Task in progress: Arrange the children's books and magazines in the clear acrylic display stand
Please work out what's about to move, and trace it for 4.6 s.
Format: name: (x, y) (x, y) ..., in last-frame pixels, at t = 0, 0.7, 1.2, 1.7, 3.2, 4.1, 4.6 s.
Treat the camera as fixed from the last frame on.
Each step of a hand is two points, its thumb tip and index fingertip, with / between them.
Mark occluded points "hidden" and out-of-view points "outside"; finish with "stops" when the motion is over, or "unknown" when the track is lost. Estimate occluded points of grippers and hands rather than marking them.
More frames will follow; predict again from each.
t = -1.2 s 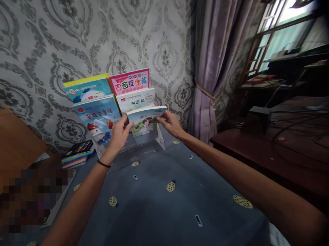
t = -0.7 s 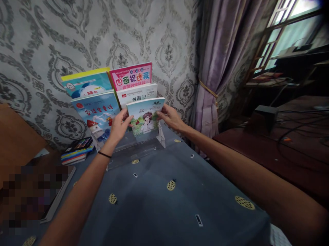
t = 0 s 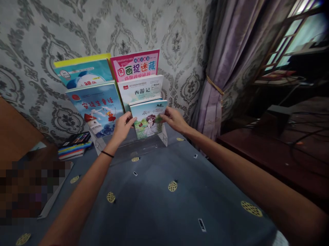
left hand: (136, 118)/(133, 121) (135, 121)/(135, 122) (136, 121)/(132, 120) (136, 120)/(132, 118) (136, 121)/(135, 120) (127, 172)/(133, 167) (126, 175)/(130, 176)
right hand: (159, 115)/(157, 113) (161, 117)/(161, 118) (161, 116)/(162, 115) (161, 112)/(157, 108) (157, 113)/(158, 107) (159, 140)/(157, 137) (131, 169)/(126, 167)

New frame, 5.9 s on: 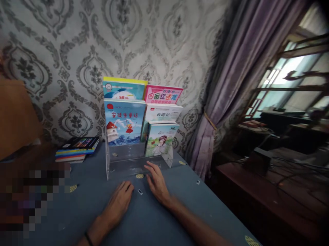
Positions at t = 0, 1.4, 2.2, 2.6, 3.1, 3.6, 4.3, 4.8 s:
orange and black animal book with a lion cover: (18, 201) (18, 201) (27, 196) (28, 196) (21, 201) (15, 209) outside outside
left hand: (129, 191)/(134, 193) (127, 189)/(130, 191) (56, 185)/(38, 182) (55, 187)/(41, 183) (40, 183)/(35, 192) (34, 199)/(37, 202) (99, 215)/(97, 220) (109, 221)/(114, 209)
right hand: (149, 174)/(143, 166) (161, 149)/(159, 140) (126, 190)/(120, 192) (127, 190)/(121, 192) (126, 191)/(121, 193) (125, 191)/(120, 193) (114, 214)/(110, 200) outside

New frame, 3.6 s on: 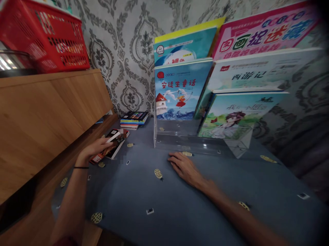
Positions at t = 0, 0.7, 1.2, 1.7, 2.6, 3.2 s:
orange and black animal book with a lion cover: (107, 144) (142, 190) (147, 187) (145, 185) (146, 184) (148, 186)
left hand: (114, 144)/(115, 146) (149, 167)/(147, 170) (156, 176)/(161, 170) unknown
right hand: (171, 162)/(166, 162) (161, 171)/(157, 161) (162, 225)/(165, 238) (112, 196)/(113, 178) (150, 164)/(148, 154) (149, 165)/(149, 154)

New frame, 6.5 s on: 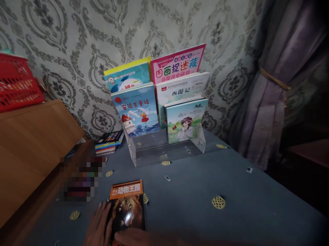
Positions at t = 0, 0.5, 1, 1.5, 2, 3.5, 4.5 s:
orange and black animal book with a lion cover: (127, 214) (127, 216) (126, 220) (123, 221) (124, 219) (137, 184) (139, 172)
left hand: (105, 221)/(109, 205) (111, 227)/(113, 209) (109, 223)/(110, 206) (103, 214)/(104, 208) (106, 211)/(105, 206) unknown
right hand: outside/(115, 237) (126, 239)/(120, 228) (127, 245)/(120, 229) outside/(117, 228) (132, 219)/(130, 189) (147, 170)/(145, 160) (149, 162)/(151, 164)

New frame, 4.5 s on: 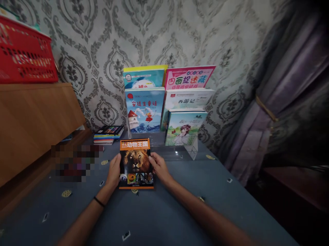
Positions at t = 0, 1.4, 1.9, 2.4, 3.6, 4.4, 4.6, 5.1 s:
orange and black animal book with a lion cover: (136, 164) (142, 114) (144, 117) (143, 122) (143, 129) stops
left hand: (121, 153)/(125, 153) (123, 107)/(125, 118) (128, 110)/(129, 120) (128, 115)/(130, 123) (129, 122)/(129, 122) (129, 124)/(128, 124) stops
right hand: (147, 156)/(147, 159) (159, 116)/(156, 114) (160, 118)/(158, 116) (157, 123)/(154, 120) (157, 129)/(153, 128) (157, 134)/(154, 125) (156, 135)/(153, 125) (155, 137)/(153, 128)

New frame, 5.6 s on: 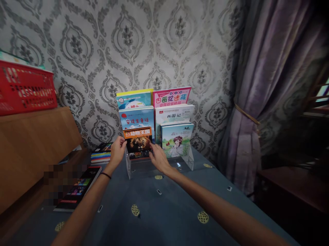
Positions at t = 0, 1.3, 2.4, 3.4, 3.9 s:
black book with red trim and colorful photos: (78, 189) (78, 189) (73, 199) (122, 242) (121, 235)
left hand: (126, 141)/(124, 142) (125, 146)/(124, 146) (91, 199)/(78, 188) (134, 234)/(137, 219) (119, 196)/(125, 192)
right hand: (151, 152)/(148, 143) (151, 157)/(146, 149) (148, 191)/(142, 190) (138, 214)/(131, 213) (133, 217)/(126, 214)

